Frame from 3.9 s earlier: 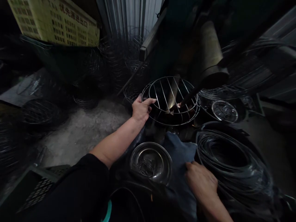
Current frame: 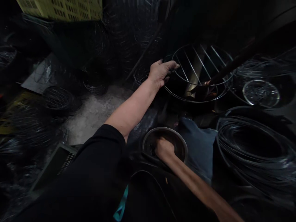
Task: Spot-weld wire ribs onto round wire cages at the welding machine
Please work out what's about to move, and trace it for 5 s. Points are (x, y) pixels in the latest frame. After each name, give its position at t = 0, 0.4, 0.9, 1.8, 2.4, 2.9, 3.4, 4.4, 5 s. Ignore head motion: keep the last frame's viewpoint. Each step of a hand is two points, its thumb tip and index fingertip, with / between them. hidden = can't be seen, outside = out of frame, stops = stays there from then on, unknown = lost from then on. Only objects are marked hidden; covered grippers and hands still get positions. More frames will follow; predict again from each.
round wire cage: (199, 73) (190, 76) (198, 78) (202, 68) (196, 74) (199, 72) (200, 73) (197, 72) (199, 70)
short wire rib: hidden hidden (206, 106) (201, 89) (198, 91) hidden hidden hidden hidden
left hand: (176, 63)/(166, 59) (174, 68)/(167, 62) (182, 76)/(168, 74) (183, 67)/(171, 65) (179, 68)/(165, 62) (178, 60)/(171, 60) (176, 59)/(169, 54) (180, 74)/(166, 71) (181, 69)/(168, 66)
right hand: (159, 146)/(156, 146) (186, 138)/(181, 134) (208, 108)/(204, 107) (205, 90)/(202, 91) (200, 94)/(201, 94) (200, 104)/(203, 101) (163, 149)/(158, 148) (200, 95)/(197, 96) (203, 91)/(201, 92)

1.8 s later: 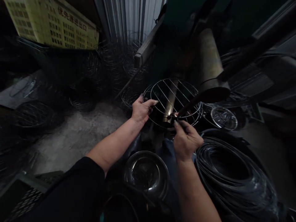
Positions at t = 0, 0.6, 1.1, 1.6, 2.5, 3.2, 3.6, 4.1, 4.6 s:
left hand: (158, 101)/(150, 97) (156, 100)/(146, 93) (155, 94)/(151, 92) (154, 92)/(150, 87) (155, 107)/(145, 102) (157, 102)/(147, 98) (157, 102)/(144, 94) unknown
right hand: (176, 121)/(175, 121) (173, 124)/(175, 124) (175, 133)/(177, 129) (147, 177)/(142, 176) (173, 126)/(172, 124) (176, 121)/(175, 121) (176, 120)/(174, 121) (141, 175)/(140, 173) (144, 176)/(142, 176)

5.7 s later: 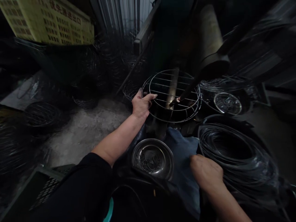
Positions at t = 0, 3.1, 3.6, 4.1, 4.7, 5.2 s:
round wire cage: (173, 96) (167, 92) (171, 90) stops
left hand: (158, 94)/(148, 91) (149, 89)/(142, 89) (157, 91)/(148, 88) stops
right hand: (196, 162)/(190, 167) (155, 155)/(150, 153) (177, 109)/(173, 108) unknown

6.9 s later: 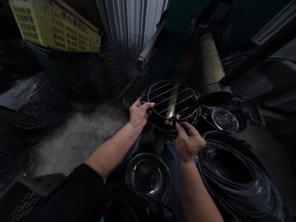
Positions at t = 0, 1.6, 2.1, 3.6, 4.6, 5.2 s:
round wire cage: (170, 105) (170, 107) (168, 111) (171, 104) (169, 107) (169, 107)
short wire rib: hidden hidden (176, 138) (174, 123) hidden hidden
left hand: (155, 103)/(147, 101) (152, 99)/(146, 96) (152, 108)/(143, 105) (157, 103)/(148, 102) (149, 100)/(145, 99) (151, 98)/(145, 95)
right hand: (178, 123)/(178, 123) (147, 182)/(141, 180) (176, 144)/(174, 140) (177, 125)/(178, 125) (145, 179)/(143, 176) (147, 185)/(142, 184)

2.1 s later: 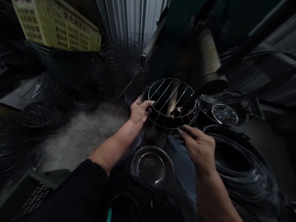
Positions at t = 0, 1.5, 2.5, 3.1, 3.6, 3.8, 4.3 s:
round wire cage: (170, 103) (173, 96) (170, 100) (170, 100) (172, 100) (170, 103) (172, 105)
short wire rib: (178, 127) (176, 114) hidden hidden hidden hidden hidden
left hand: (155, 101)/(146, 99) (159, 96)/(151, 96) (151, 94)/(147, 93) (153, 92)/(148, 90) (155, 97)/(147, 95) (154, 99)/(146, 97) (156, 102)/(148, 100)
right hand: (178, 132)/(176, 129) (179, 116)/(179, 116) (149, 168)/(147, 166) (151, 174)/(147, 174) (156, 173)/(151, 173) (165, 163)/(160, 159) (195, 165)/(189, 167)

